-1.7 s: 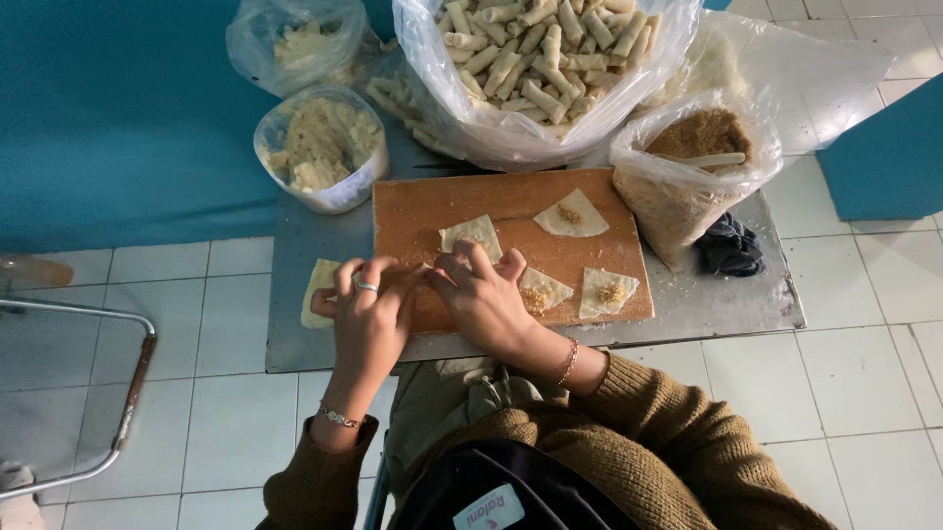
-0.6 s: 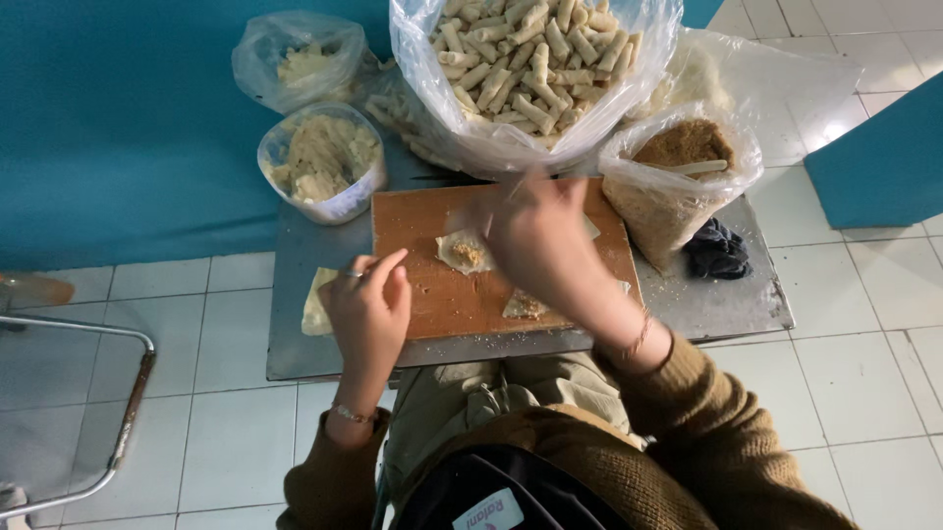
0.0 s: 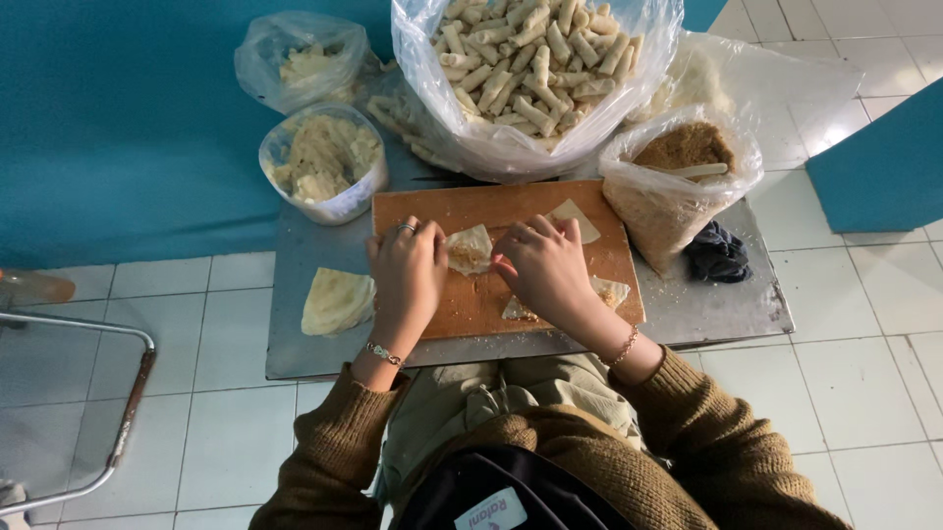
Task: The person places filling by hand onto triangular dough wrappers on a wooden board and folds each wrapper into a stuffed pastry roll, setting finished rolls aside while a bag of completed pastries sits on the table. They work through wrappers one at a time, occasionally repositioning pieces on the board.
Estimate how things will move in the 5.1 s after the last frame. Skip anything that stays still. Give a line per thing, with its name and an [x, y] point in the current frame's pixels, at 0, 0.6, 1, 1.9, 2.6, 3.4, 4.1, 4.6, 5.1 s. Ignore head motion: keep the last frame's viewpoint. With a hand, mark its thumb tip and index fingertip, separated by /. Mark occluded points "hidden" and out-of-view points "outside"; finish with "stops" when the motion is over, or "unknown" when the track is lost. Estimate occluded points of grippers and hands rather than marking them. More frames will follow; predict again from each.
left hand: [440, 242]/[437, 244] [467, 247]/[464, 242] [452, 264]/[472, 224] [455, 254]/[472, 216] [466, 258]/[478, 211] [459, 246]/[456, 237] [458, 252]/[454, 234] [456, 249]/[454, 243] [457, 244]/[460, 233]
right hand: [494, 267]/[500, 260] [492, 264]/[487, 249] [482, 253]/[481, 246] [458, 276]/[469, 234] [468, 256]/[474, 222] [467, 260]/[461, 252] [460, 252]/[462, 245] [464, 253]/[464, 246] [480, 260]/[478, 236]

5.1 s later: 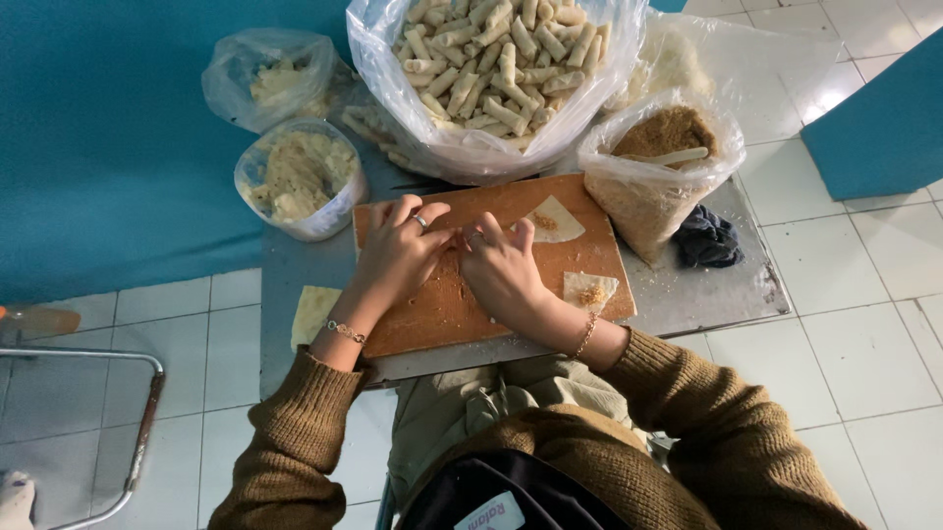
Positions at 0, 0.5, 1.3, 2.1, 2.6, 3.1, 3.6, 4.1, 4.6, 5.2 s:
triangular dough wrapper with filling: [505, 313] [505, 313] [505, 313] [521, 299] [518, 294] [519, 300] [519, 293] [513, 285] stops
left hand: [447, 248]/[449, 236] [450, 239]/[466, 212] [435, 287]/[439, 264] [497, 315]/[492, 314] [524, 309]/[522, 290] [525, 322]/[517, 285] [515, 308]/[514, 282] [510, 303]/[515, 294] [505, 297]/[504, 293] [511, 302]/[502, 296]
right hand: [471, 261]/[468, 237] [481, 239]/[465, 220] [459, 250]/[456, 236] [547, 304]/[556, 292] [535, 303]/[539, 287] [535, 308]/[529, 267] [531, 316]/[520, 272] [524, 306]/[521, 270] [521, 303]/[522, 291] [527, 312]/[520, 291]

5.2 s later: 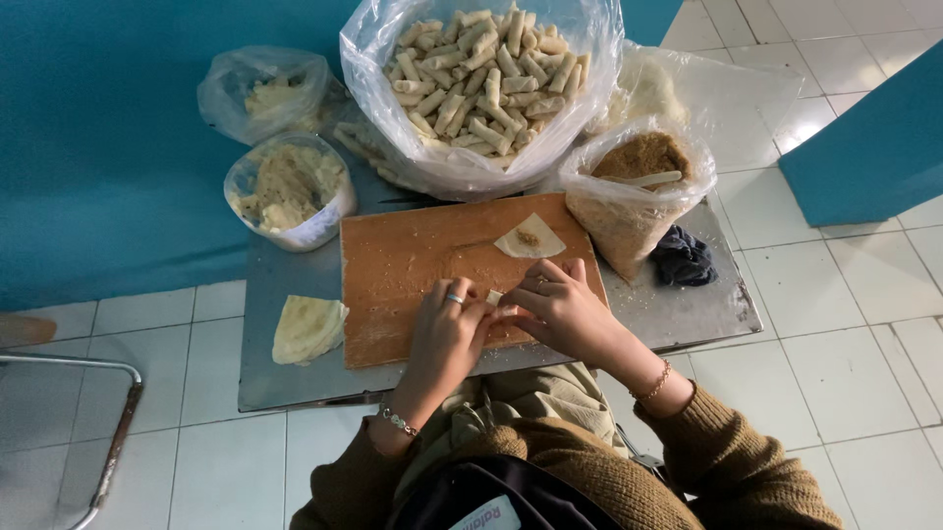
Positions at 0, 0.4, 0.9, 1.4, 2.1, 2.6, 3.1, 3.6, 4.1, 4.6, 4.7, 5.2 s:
triangular dough wrapper with filling: [581, 303] [581, 303] [581, 303] [581, 303] [581, 303] [581, 303] [566, 308] [564, 305] [560, 303] stops
left hand: [495, 317]/[487, 311] [495, 313]/[490, 302] [496, 317]/[492, 304] [491, 306]/[487, 294] [484, 303]/[474, 265] [518, 306]/[509, 297] [550, 333]/[542, 323] [565, 322]/[573, 299] [566, 327]/[564, 300] [561, 333]/[576, 308] [563, 335]/[576, 312] [570, 326]/[565, 298]
right hand: [510, 327]/[504, 306] [504, 313]/[502, 304] [511, 311]/[506, 302] [515, 306]/[499, 293] [497, 283]/[495, 269] [557, 206]/[563, 149] [590, 307]/[591, 290] [583, 308]/[584, 291] [581, 317]/[584, 268] [580, 332]/[565, 265] [582, 333]/[564, 267] [583, 315]/[569, 291]

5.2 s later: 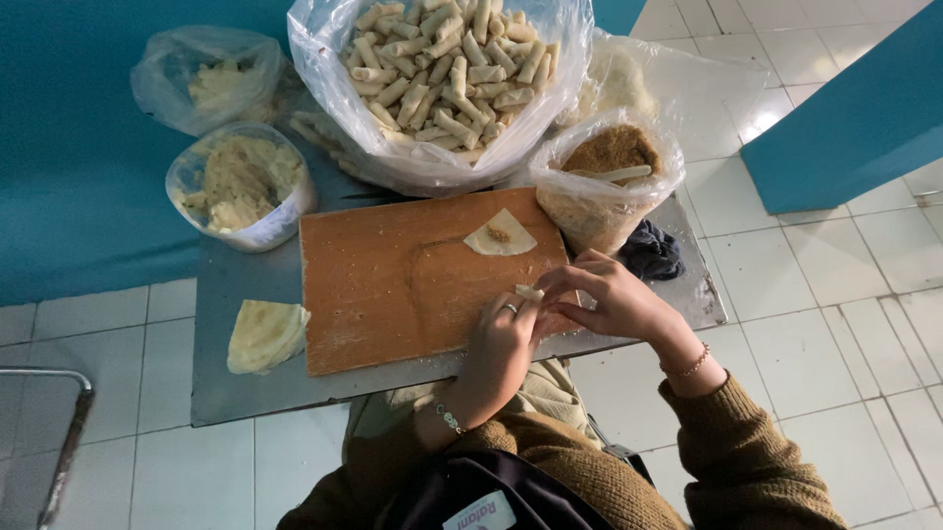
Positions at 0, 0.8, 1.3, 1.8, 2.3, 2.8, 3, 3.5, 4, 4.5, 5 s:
triangular dough wrapper with filling: [528, 296] [526, 295] [526, 292] [528, 294] [527, 290] [512, 288] [506, 285] hidden hidden hidden hidden
left hand: [544, 320]/[538, 292] [537, 315]/[526, 293] [534, 309]/[520, 305] [531, 313]/[525, 306] [524, 301]/[517, 292] [510, 313]/[501, 304] [486, 307]/[477, 300] [457, 264]/[449, 253] [477, 240]/[468, 232] [482, 238]/[469, 242] [485, 234]/[474, 237]
right hand: [556, 309]/[542, 286] [552, 304]/[544, 296] [546, 309]/[539, 297] [555, 303]/[546, 297] [544, 296]/[534, 288] [536, 296]/[512, 272] [521, 290]/[501, 272] [467, 166]/[464, 133] [537, 244]/[541, 232] [524, 240]/[496, 227] [534, 243]/[511, 226]

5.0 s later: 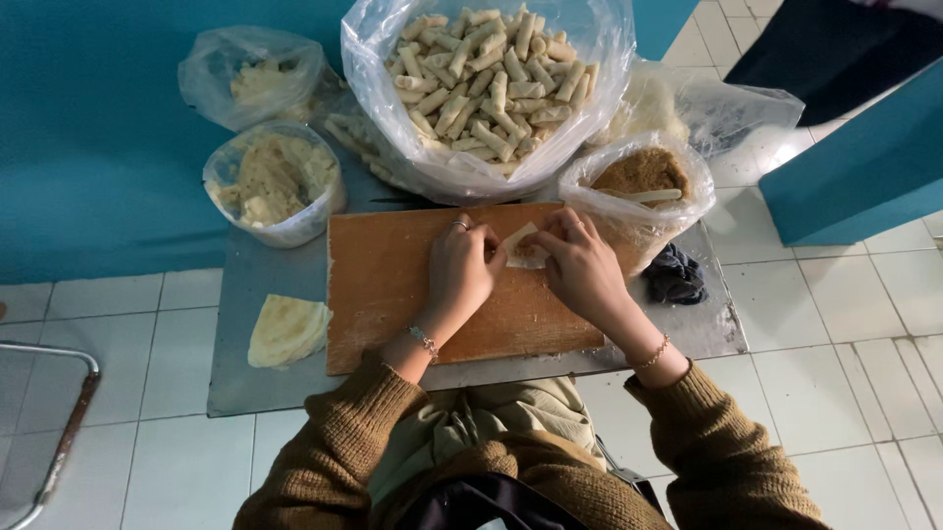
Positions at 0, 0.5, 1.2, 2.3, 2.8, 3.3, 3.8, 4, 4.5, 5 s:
left hand: [503, 247]/[493, 249] [501, 248]/[490, 252] [509, 248]/[509, 234] [507, 259]/[535, 222] [511, 263]/[528, 240] [512, 246]/[516, 226] [518, 244]/[518, 224] [516, 261]/[520, 227] [526, 240]/[521, 229] [513, 249]/[512, 242]
right hand: [552, 259]/[530, 240] [549, 251]/[541, 240] [550, 260]/[560, 259] [545, 247]/[547, 222] [534, 270]/[545, 224] [523, 258]/[536, 219] [524, 248]/[530, 235] [528, 247]/[531, 237] [526, 252]/[524, 242] [527, 253]/[525, 242]

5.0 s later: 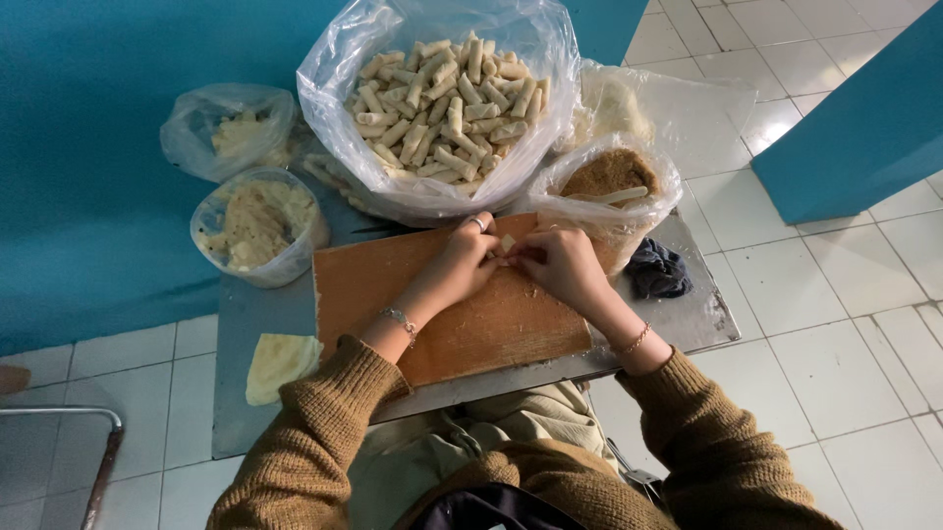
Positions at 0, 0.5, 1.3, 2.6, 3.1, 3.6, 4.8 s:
triangular dough wrapper with filling: [504, 249] [506, 246] [501, 243] [500, 234] [503, 228] [495, 184] hidden
thin bunch of plain dough wrappers: [280, 367] [280, 367] [280, 367] [280, 367] [280, 367] [291, 358] [297, 351]
left hand: [502, 260]/[500, 254] [507, 254]/[502, 247] [497, 250]/[495, 244] [485, 251]/[493, 220] [266, 355]/[250, 334] [295, 354]/[266, 345] [297, 345]/[290, 345]
right hand: [517, 262]/[513, 252] [512, 272]/[505, 255] [509, 258]/[509, 246] [519, 257]/[511, 223] [513, 236]/[502, 223] [480, 193]/[479, 191] [428, 311]/[410, 288]

